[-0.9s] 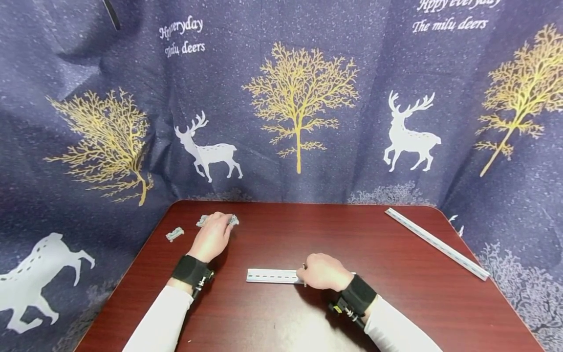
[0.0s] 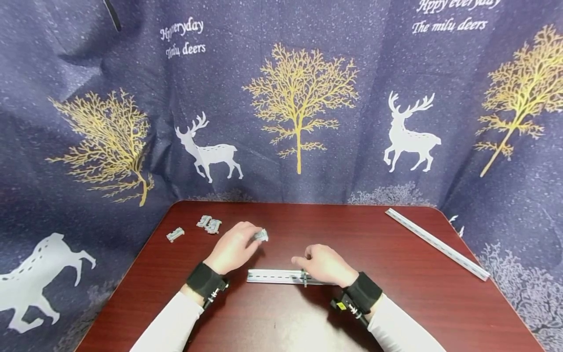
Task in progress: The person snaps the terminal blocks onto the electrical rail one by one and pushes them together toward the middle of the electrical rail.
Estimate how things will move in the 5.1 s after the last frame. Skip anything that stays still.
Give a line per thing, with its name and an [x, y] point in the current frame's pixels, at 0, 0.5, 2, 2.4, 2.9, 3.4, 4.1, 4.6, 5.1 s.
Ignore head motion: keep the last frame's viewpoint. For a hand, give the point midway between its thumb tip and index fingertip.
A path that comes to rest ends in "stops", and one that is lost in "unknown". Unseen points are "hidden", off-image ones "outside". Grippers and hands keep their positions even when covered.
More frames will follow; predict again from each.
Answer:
gray terminal block: [261, 236] [277, 247] [287, 248] [286, 245] [284, 238] [286, 238] [289, 242] [292, 241] [295, 238]
left hand: [260, 238] [278, 250] [283, 255] [280, 251] [277, 245] [279, 243] [284, 247] [285, 249] [287, 254]
right hand: [300, 265] [291, 258] [294, 254] [294, 250] [295, 245] [292, 245] [290, 247] [293, 246] [298, 241]

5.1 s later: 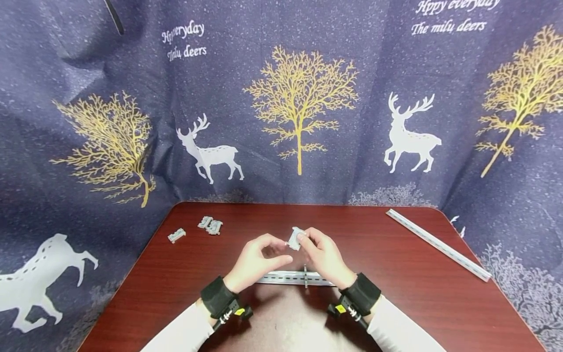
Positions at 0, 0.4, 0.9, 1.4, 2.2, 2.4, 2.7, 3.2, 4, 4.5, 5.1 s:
gray terminal block: [296, 239] [297, 239] [303, 239] [310, 246] [315, 266] [315, 268] [314, 271] [314, 274] stops
left hand: [288, 255] [288, 266] [284, 278] [281, 281] stops
right hand: [298, 242] [300, 242] [307, 240] [315, 244] [315, 261] [314, 263] [314, 265] [313, 268] [313, 273] stops

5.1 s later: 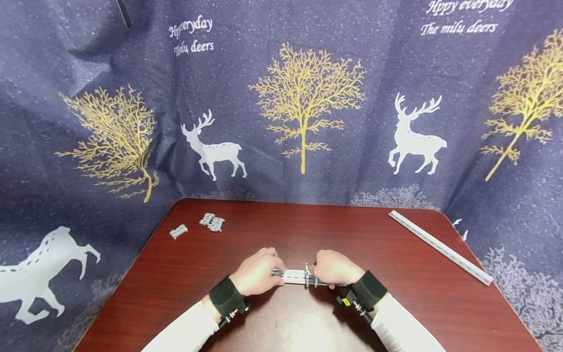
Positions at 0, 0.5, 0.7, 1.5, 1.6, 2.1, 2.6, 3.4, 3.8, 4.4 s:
left hand: [281, 281] [281, 281] [281, 281] [273, 260] [267, 252] [229, 224] [197, 219] [183, 230] [183, 235] [181, 237]

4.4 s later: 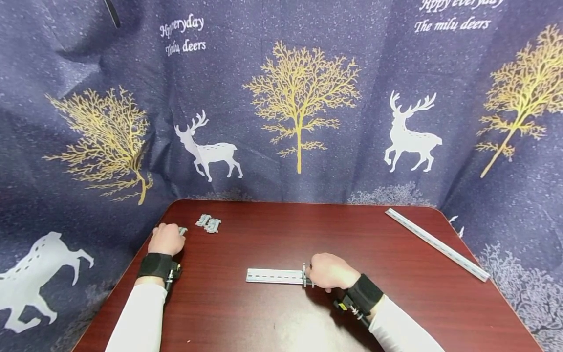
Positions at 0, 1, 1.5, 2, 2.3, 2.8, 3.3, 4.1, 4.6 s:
gray terminal block: [181, 231] [184, 229] [199, 223] [218, 222] [228, 225] [241, 228] [252, 231] [267, 241] [276, 247]
left hand: [177, 240] [179, 237] [192, 233] [215, 226] [226, 228] [239, 231] [249, 235] [265, 245] [275, 252]
right hand: [311, 277] [310, 276] [310, 276] [310, 276] [311, 277] [312, 277] [311, 274] [312, 268] [307, 256]

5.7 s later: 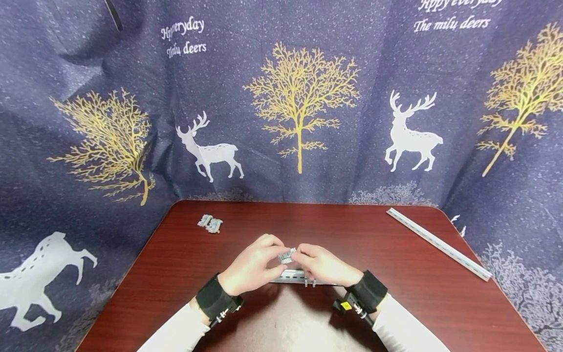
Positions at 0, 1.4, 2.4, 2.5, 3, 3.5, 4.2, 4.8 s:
gray terminal block: [287, 256] [289, 251] [288, 239] [289, 240] [292, 242] [294, 243] [298, 237] [300, 236]
left hand: [287, 261] [282, 254] [280, 244] [281, 245] [284, 247] [286, 249] [288, 265] [285, 276]
right hand: [294, 262] [294, 258] [291, 248] [290, 247] [291, 249] [294, 249] [300, 242] [303, 240]

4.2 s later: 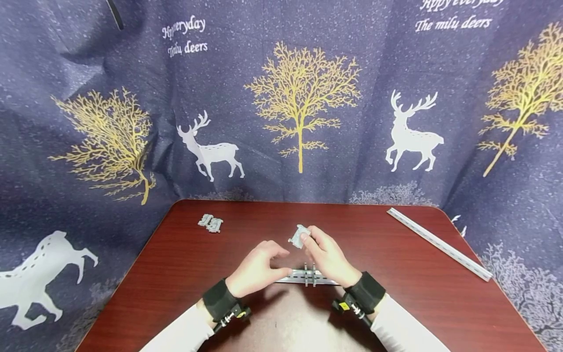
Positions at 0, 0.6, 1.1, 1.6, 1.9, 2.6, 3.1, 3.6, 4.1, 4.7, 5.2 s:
gray terminal block: [299, 237] [300, 235] [305, 233] [310, 232] [313, 234] [321, 241] [324, 254] [324, 263] [325, 268] [325, 271] [325, 274]
left hand: [289, 264] [286, 276] [282, 283] stops
right hand: [301, 242] [304, 239] [308, 237] [314, 234] [317, 234] [322, 240] [323, 250] [321, 258] [321, 261] [321, 265] [324, 269]

